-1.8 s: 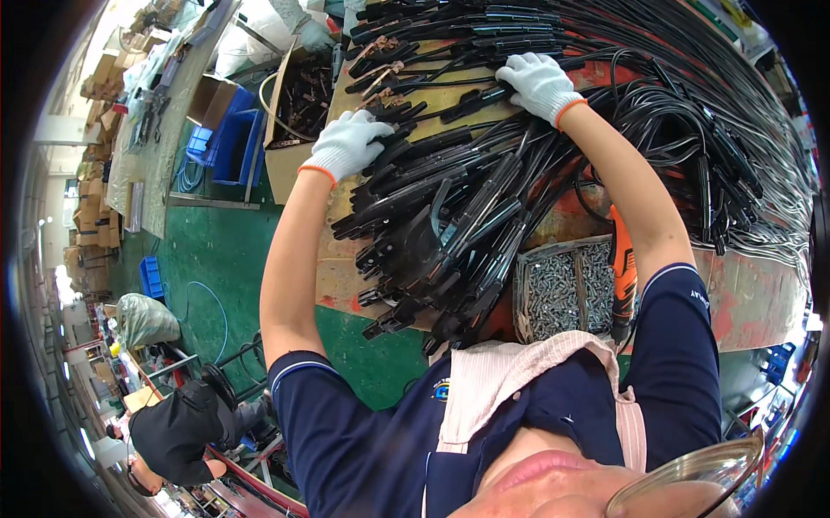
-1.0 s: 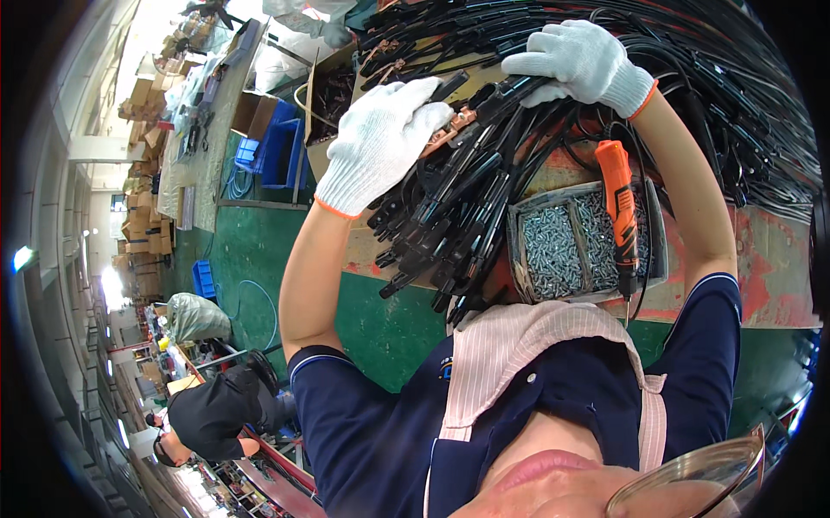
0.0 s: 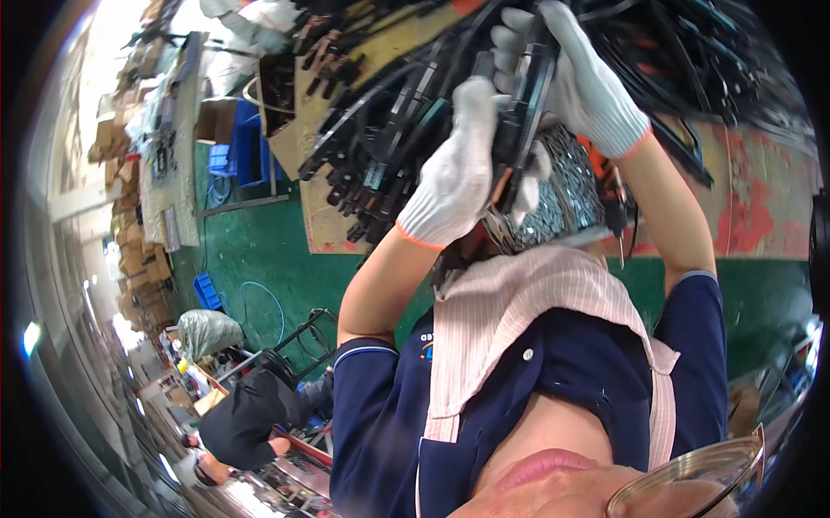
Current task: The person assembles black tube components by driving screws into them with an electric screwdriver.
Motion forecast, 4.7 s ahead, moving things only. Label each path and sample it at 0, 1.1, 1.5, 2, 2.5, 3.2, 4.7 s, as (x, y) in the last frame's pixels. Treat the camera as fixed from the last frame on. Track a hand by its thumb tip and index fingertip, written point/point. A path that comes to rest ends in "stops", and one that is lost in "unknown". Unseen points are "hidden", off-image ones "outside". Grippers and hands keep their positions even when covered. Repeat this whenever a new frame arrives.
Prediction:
orange electric screwdriver: (607, 181) (607, 181) (601, 144) (717, 160) (600, 156) (665, 143) (607, 198)
black tubular clamp with cable: (525, 104) (480, 118) (466, 133) (474, 133) (477, 149) (491, 142) (497, 136)
left hand: (476, 90)/(531, 124) (523, 149)/(499, 122) (495, 156)/(495, 150) (497, 148)/(508, 145) (459, 125)/(494, 122) (455, 127)/(508, 142) (447, 132)/(509, 131)
right hand: (549, 17)/(514, 15) (512, 76)/(538, 30) (600, 164)/(623, 111) (769, 178)/(748, 107) (618, 139)/(626, 91) (702, 114)/(698, 95) (587, 186)/(655, 141)

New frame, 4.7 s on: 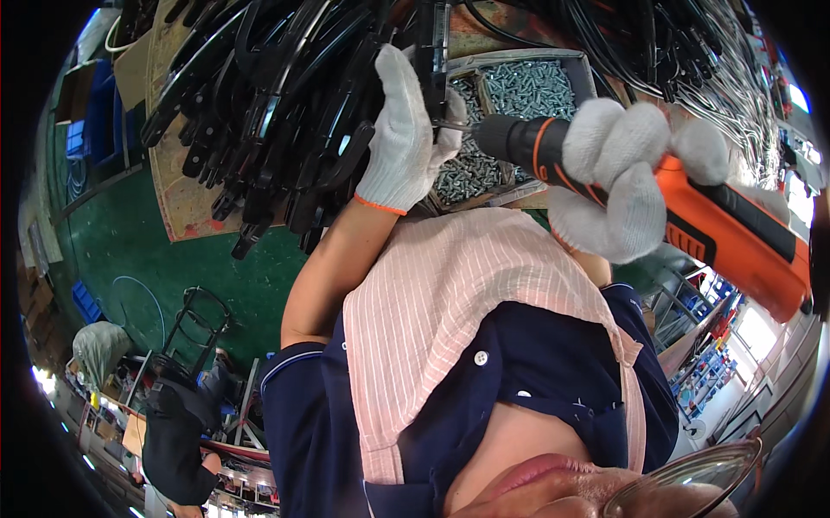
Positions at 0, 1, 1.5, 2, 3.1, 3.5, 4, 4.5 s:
orange electric screwdriver: (655, 194) (670, 125) (696, 133) (659, 86) (676, 144) (668, 121) (693, 102) (563, 89)
black tubular clamp with cable: (434, 65) (392, 51) (406, 48) (415, 40) (429, 39) (442, 38) (435, 34) (279, 8)
left hand: (371, 52)/(442, 60) (454, 109)/(424, 75) (468, 103)/(414, 63) (471, 94)/(446, 70) (479, 98)/(429, 58) (483, 100)/(434, 63) (484, 105)/(434, 68) (278, 62)/(241, 18)
right hand: (626, 171)/(735, 168) (642, 94)/(679, 82) (719, 121)/(730, 111) (693, 69)/(707, 58) (677, 103)/(726, 55) (636, 71)/(705, 54) (638, 66)/(675, 32) (546, 98)/(587, 40)

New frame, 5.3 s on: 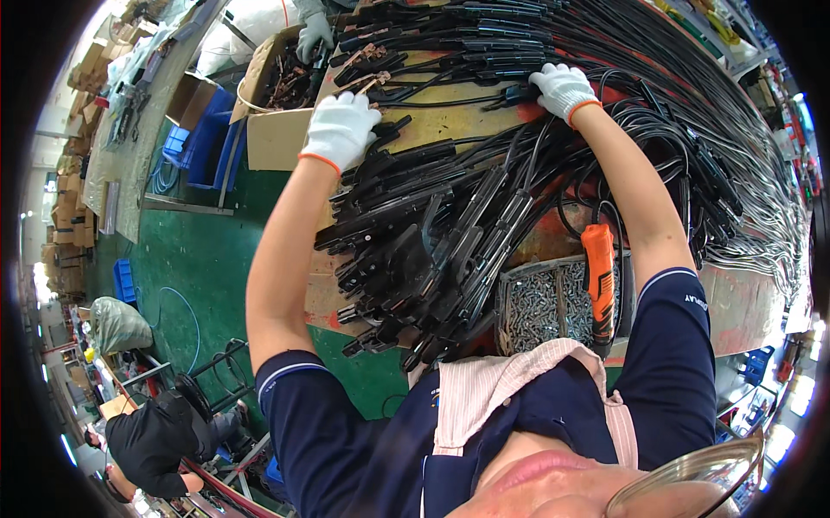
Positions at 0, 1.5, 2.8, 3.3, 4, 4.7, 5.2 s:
orange electric screwdriver: (599, 282) (599, 282) (701, 322) (667, 302) (681, 309) (657, 339) (641, 366)
black tubular clamp with cable: (499, 98) (602, 272) (526, 259) (520, 251) (532, 259) stops
left hand: (372, 133)/(370, 118) (609, 247)/(619, 226) (527, 278)/(531, 273) (547, 288)/(532, 268) (516, 249)/(538, 291) (494, 248)/(534, 248) (495, 248)/(538, 252)
right hand: (548, 98)/(539, 81) (656, 156)/(656, 179) (732, 328)/(732, 280) (667, 286)/(685, 264) (704, 298)/(714, 276) (675, 333)/(700, 304) (623, 345)/(663, 351)

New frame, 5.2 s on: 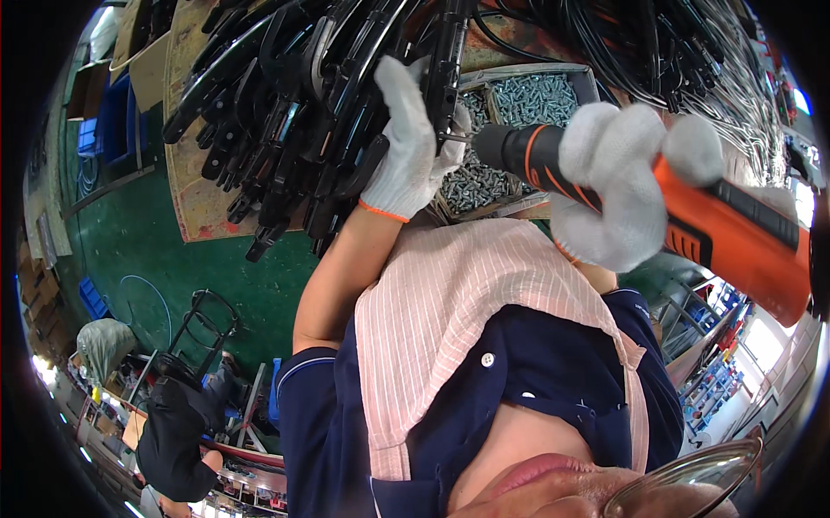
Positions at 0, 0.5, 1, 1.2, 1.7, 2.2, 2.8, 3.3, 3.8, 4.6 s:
orange electric screwdriver: (655, 194) (720, 177) (688, 129) (684, 123) (702, 144) (680, 125) (677, 124) (670, 126) (729, 138) (564, 98)
black tubular clamp with cable: (444, 78) (443, 63) (425, 54) (424, 54) (431, 53) (435, 52) (441, 50) (447, 57) (449, 45) (283, 27)
left hand: (378, 62)/(454, 73) (417, 66)/(451, 73) (462, 129)/(446, 85) (462, 134)/(455, 95) (474, 118)/(440, 71) (477, 118)/(441, 67) (483, 114)/(447, 72) (482, 114)/(447, 75) (478, 120)/(438, 70) (252, 92)/(240, 41)
right hand: (609, 162)/(697, 159) (720, 155)/(759, 137) (674, 105)/(705, 105) (671, 100)/(698, 97) (718, 133)/(725, 128) (713, 116)/(722, 105) (688, 110)/(711, 89) (656, 97)/(715, 74) (609, 73)/(681, 44) (538, 100)/(569, 51)

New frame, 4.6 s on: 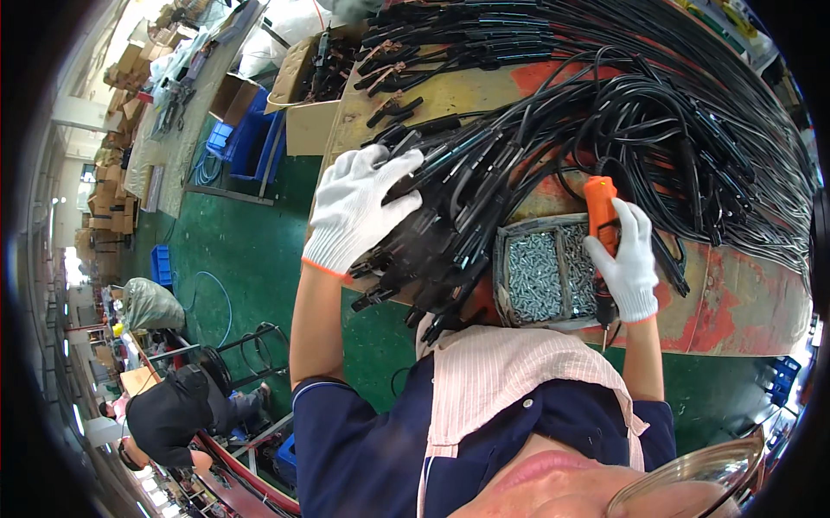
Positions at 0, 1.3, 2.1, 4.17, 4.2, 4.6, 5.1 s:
orange electric screwdriver: (603, 240) (613, 236) (613, 236) (686, 264) (696, 274) (696, 266) (673, 263)
black tubular clamp with cable: (473, 61) (474, 110) (576, 210) (507, 198) (508, 199) (523, 208) (525, 216)
small black plastic jaw cover: (399, 110) (424, 84) hidden hidden hidden hidden hidden
left hand: (406, 192)/(406, 154) (431, 110)/(420, 80) (554, 181)/(562, 217) (525, 234)/(508, 206) (525, 233)/(509, 205) (542, 240)/(527, 220) (546, 245)/(527, 219)
right hand: (596, 242)/(621, 201) (502, 121)/(493, 80) (609, 112)/(589, 114) (661, 266)/(675, 230) (694, 277)/(699, 228) (749, 274)/(744, 215) (701, 251)/(704, 222)

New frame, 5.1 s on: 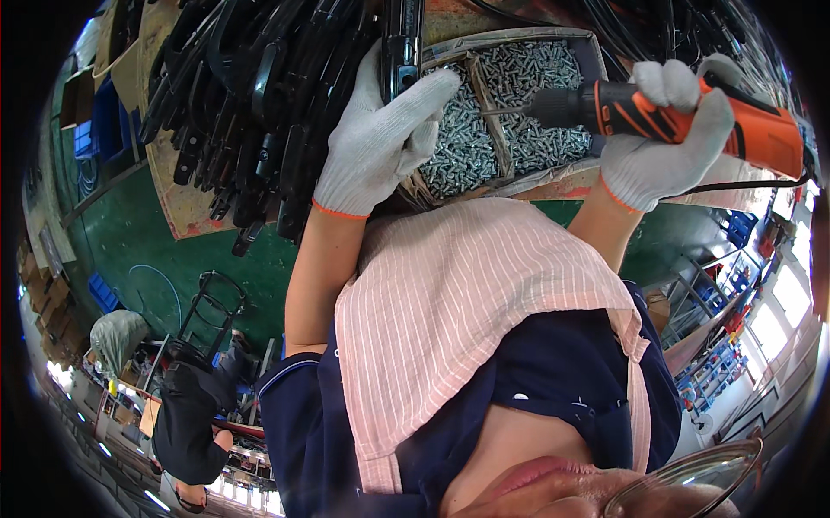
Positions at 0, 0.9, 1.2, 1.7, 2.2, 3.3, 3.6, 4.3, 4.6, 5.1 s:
orange electric screwdriver: (674, 117) (663, 130) (685, 140) (651, 109) (674, 164) (674, 202) (733, 172) (690, 123) (682, 117) (702, 132)
black tubular clamp with cable: (402, 49) (411, 48) (418, 62) (409, 60) (412, 56) (416, 53) (399, 24) (388, 33) (394, 29) (398, 30)
left hand: (450, 85)/(414, 52) (455, 81)/(421, 50) (383, 44)/(430, 54) (331, 54)/(429, 41) (330, 51)/(426, 39) (336, 56)/(421, 39) (436, 71)/(423, 50) (451, 95)/(417, 62) (455, 92)/(424, 59) (459, 98)/(428, 60)
right hand: (725, 116)/(722, 73) (685, 111)/(701, 78) (751, 137)/(752, 107) (715, 100)/(723, 75) (729, 173)/(760, 148) (641, 131)/(743, 100) (779, 186)/(789, 177) (688, 96)/(689, 79) (676, 84)/(702, 70) (710, 103)/(725, 103)

